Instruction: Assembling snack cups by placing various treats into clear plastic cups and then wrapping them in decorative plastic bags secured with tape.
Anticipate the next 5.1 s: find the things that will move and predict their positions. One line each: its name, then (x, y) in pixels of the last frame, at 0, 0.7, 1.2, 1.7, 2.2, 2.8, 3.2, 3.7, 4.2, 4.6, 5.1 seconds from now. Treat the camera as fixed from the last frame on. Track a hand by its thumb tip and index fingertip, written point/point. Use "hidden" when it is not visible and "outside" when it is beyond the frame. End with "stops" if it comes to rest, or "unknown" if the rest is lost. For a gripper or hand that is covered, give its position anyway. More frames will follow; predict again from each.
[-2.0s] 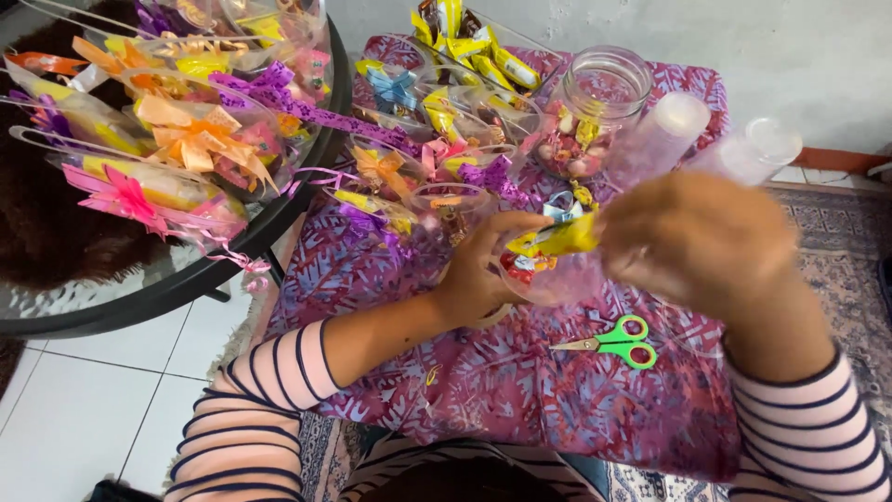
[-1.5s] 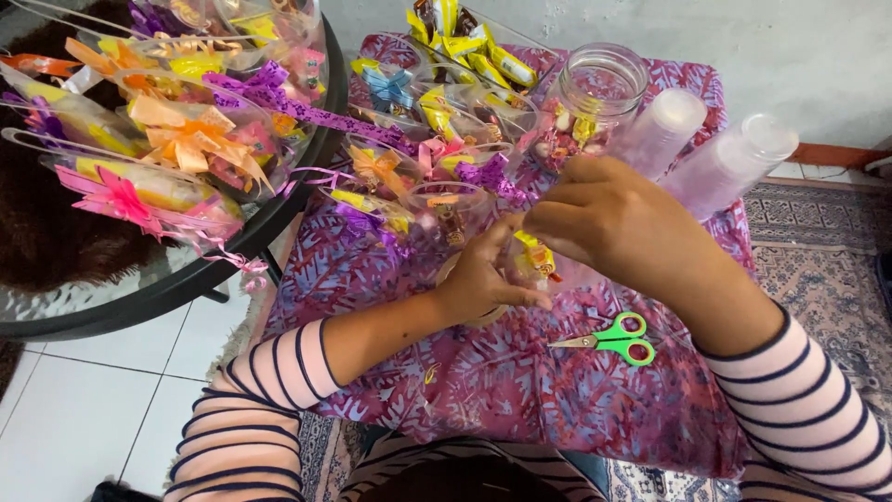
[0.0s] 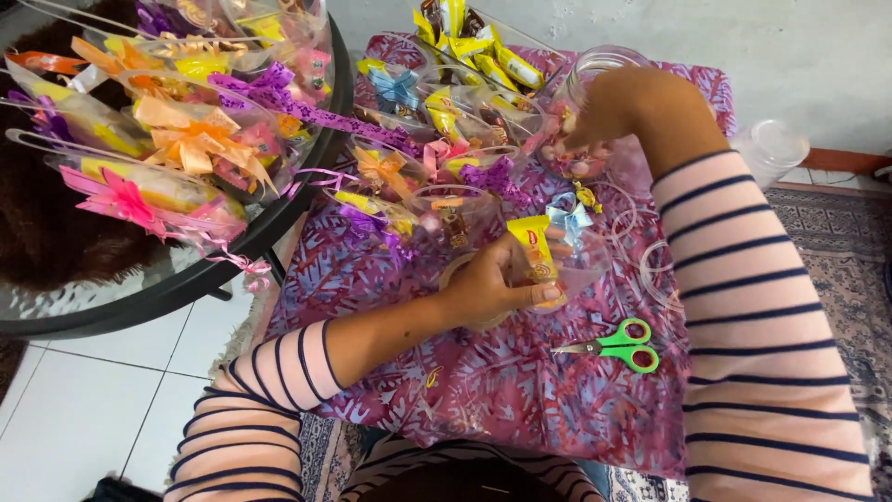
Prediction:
yellow snack packet: (537, 257) (536, 257) (537, 257) (536, 256) (535, 257) (535, 252) (531, 238) (536, 253) (540, 270) stops
clear plastic cup with blue bow: (563, 268) (565, 267) (564, 267) (563, 266) (562, 265) (562, 265) (553, 275) (555, 272) (553, 283) stops
small pink wrapped candy: hidden hidden hidden hidden hidden (580, 170) (553, 265) hidden hidden hidden hidden
left hand: (551, 291)/(552, 253) (552, 293)/(560, 241) (552, 294)/(560, 240) (550, 294)/(558, 239) (550, 294)/(559, 241) (549, 293)/(557, 239) (544, 294)/(516, 271) (545, 304)/(525, 274) (558, 318)/(554, 244) (563, 316)/(558, 230) (557, 289)/(555, 231)
right hand: (563, 147)/(593, 156) (545, 156)/(582, 166) (550, 151)/(580, 163) (547, 153)/(536, 163) (555, 135)/(566, 129) (601, 167)/(587, 168) (555, 259)/(555, 238) (553, 242)/(557, 212) (543, 254)/(541, 248) (546, 254)/(551, 246) (547, 302)/(556, 263)

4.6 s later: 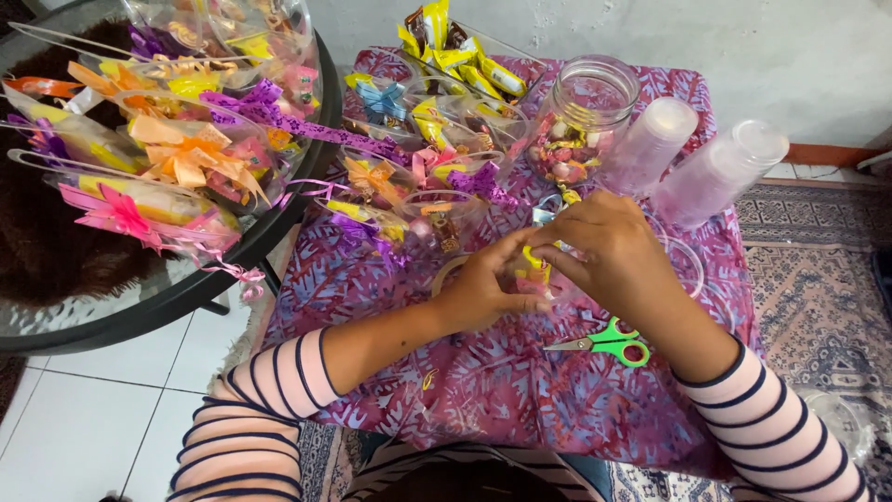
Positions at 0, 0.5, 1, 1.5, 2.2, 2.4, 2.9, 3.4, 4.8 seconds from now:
clear plastic cup with blue bow: (542, 280) (544, 278) (546, 281) (550, 278) (558, 267) stops
clear plastic ring: (673, 268) (673, 268) (673, 268) (673, 268) (673, 268) (673, 268) (657, 271) (635, 241) (597, 246)
left hand: (553, 312)/(545, 229) (546, 285)/(543, 229) (550, 279)/(554, 231) (547, 256)/(554, 234) (538, 254)/(549, 239) (538, 256)/(549, 243) (539, 260)/(550, 246) (541, 261)/(550, 248) (544, 251)/(551, 237)
right hand: (533, 251)/(537, 243) (536, 298)/(543, 260) (551, 273)/(555, 264) (550, 264)/(552, 258) (606, 233)/(603, 207) (657, 233)/(656, 224) (651, 237)/(647, 242) (640, 218)/(645, 207) (582, 260)/(590, 211)

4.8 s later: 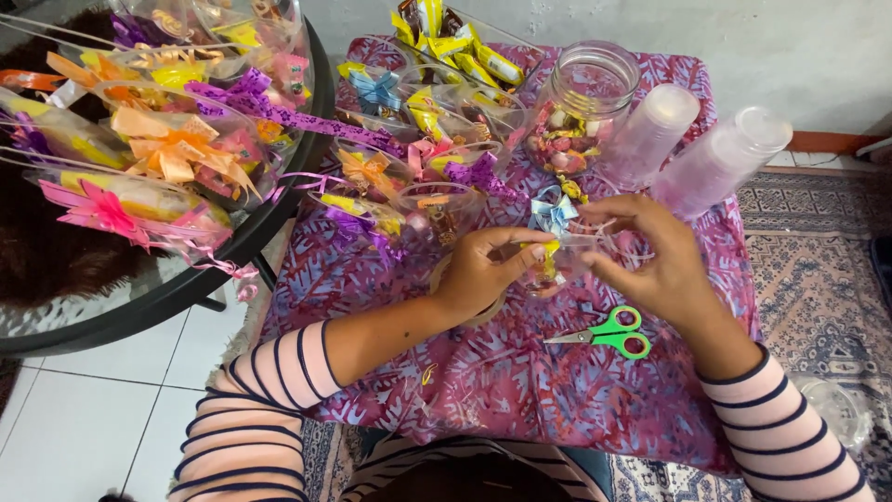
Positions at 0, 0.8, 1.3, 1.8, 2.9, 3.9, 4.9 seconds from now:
clear plastic ring: (596, 240) (573, 243) (566, 243) (561, 237) (565, 239) (562, 237) (558, 237)
left hand: (543, 245)/(549, 231) (543, 243)/(550, 231) (546, 248)/(549, 236) (540, 241)/(545, 226) (548, 263)/(551, 234) (549, 254)/(551, 235) (547, 251)/(549, 233)
right hand: (581, 254)/(589, 204) (558, 260)/(562, 244) (554, 253)/(557, 242) (558, 246)/(553, 236) (569, 250)/(569, 240) (553, 263)/(561, 236) (554, 255)/(557, 237)

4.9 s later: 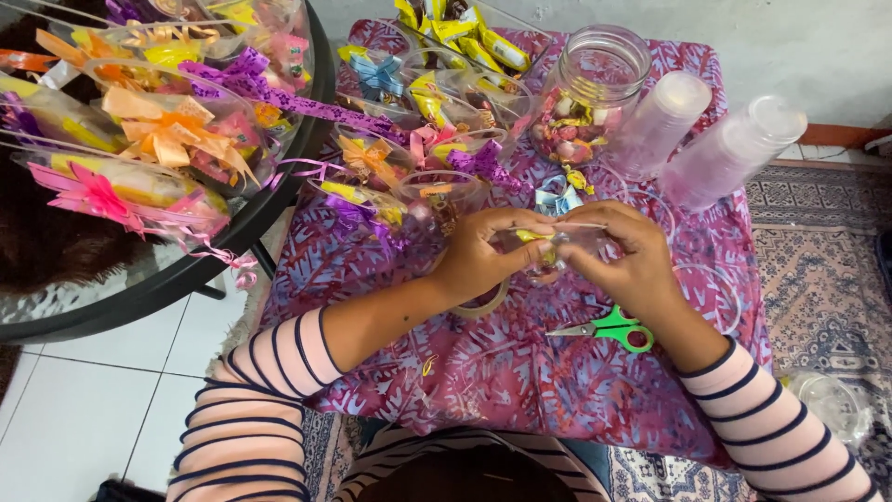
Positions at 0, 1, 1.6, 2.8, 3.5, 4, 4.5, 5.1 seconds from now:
yellow snack packet: (538, 244) (539, 226) stops
clear plastic ring: (563, 227) (584, 226) stops
roll of beige tape: (471, 282) (474, 276) (516, 289) (536, 275) (543, 282) (540, 290) (537, 317) (534, 330)
left hand: (551, 242)/(553, 223) (501, 332)/(478, 300) (495, 309)/(496, 297) (491, 308)/(525, 288) (504, 307)/(526, 278) (499, 308)/(523, 287) (514, 317)/(536, 305) (520, 332)/(537, 322)
right hand: (557, 246)/(561, 228) (592, 253)/(618, 194) (591, 266)/(599, 241) (572, 274)/(580, 254) (568, 278)/(564, 261) (557, 283)/(546, 270) (542, 333)/(539, 300) (536, 340)/(541, 320)

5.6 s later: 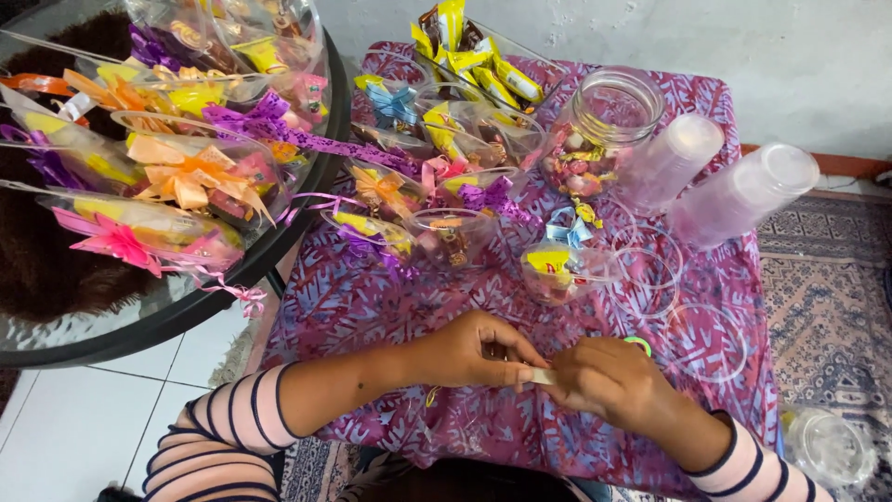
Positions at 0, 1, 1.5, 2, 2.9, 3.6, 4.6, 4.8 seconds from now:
roll of beige tape: (544, 376) (538, 373) (544, 361) (545, 347) (532, 356) stops
left hand: (528, 377)/(548, 368) (529, 370)/(548, 369) (518, 337)/(539, 345) (524, 330)/(547, 320) (526, 351)/(527, 357) stops
right hand: (544, 381)/(563, 379) (543, 386)/(546, 379) (551, 404)/(554, 365) (550, 382)/(563, 376) (545, 363)/(561, 355) (543, 367)/(562, 362) (548, 365)/(564, 357) (542, 368)/(564, 372)

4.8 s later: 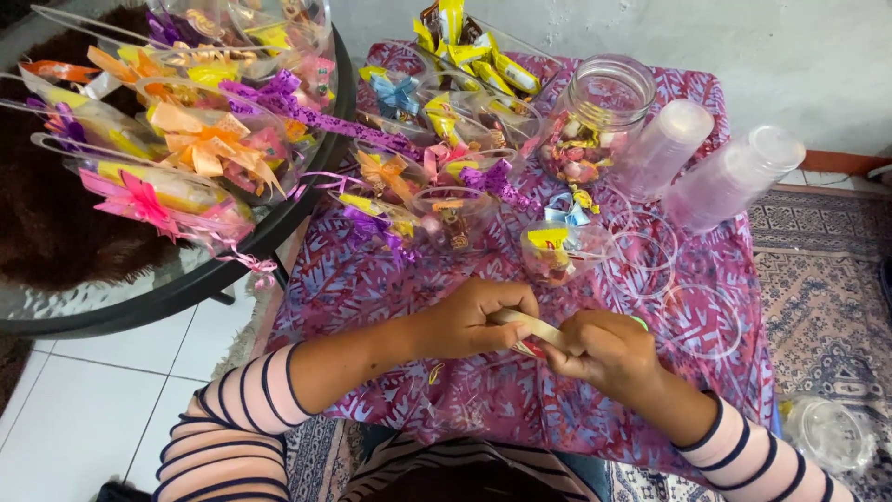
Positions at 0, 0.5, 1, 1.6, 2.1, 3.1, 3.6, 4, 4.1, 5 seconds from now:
roll of beige tape: (531, 330) (530, 330) (532, 324) (554, 309) (560, 313) (568, 303) (568, 311) stops
left hand: (526, 327)/(531, 332) (526, 325)/(533, 328) (511, 300)/(531, 306) (536, 314)/(532, 299) (529, 315)/(529, 308) (526, 325)/(519, 323) (534, 311)/(537, 301) (536, 316)/(535, 313) (536, 315)/(532, 311) (533, 323)/(527, 315)
right hand: (541, 341)/(562, 345) (545, 342)/(550, 337) (549, 355)/(553, 346) (536, 358)/(552, 345) (538, 359)/(556, 346) (539, 346)/(558, 338) (540, 354)/(561, 346) stops

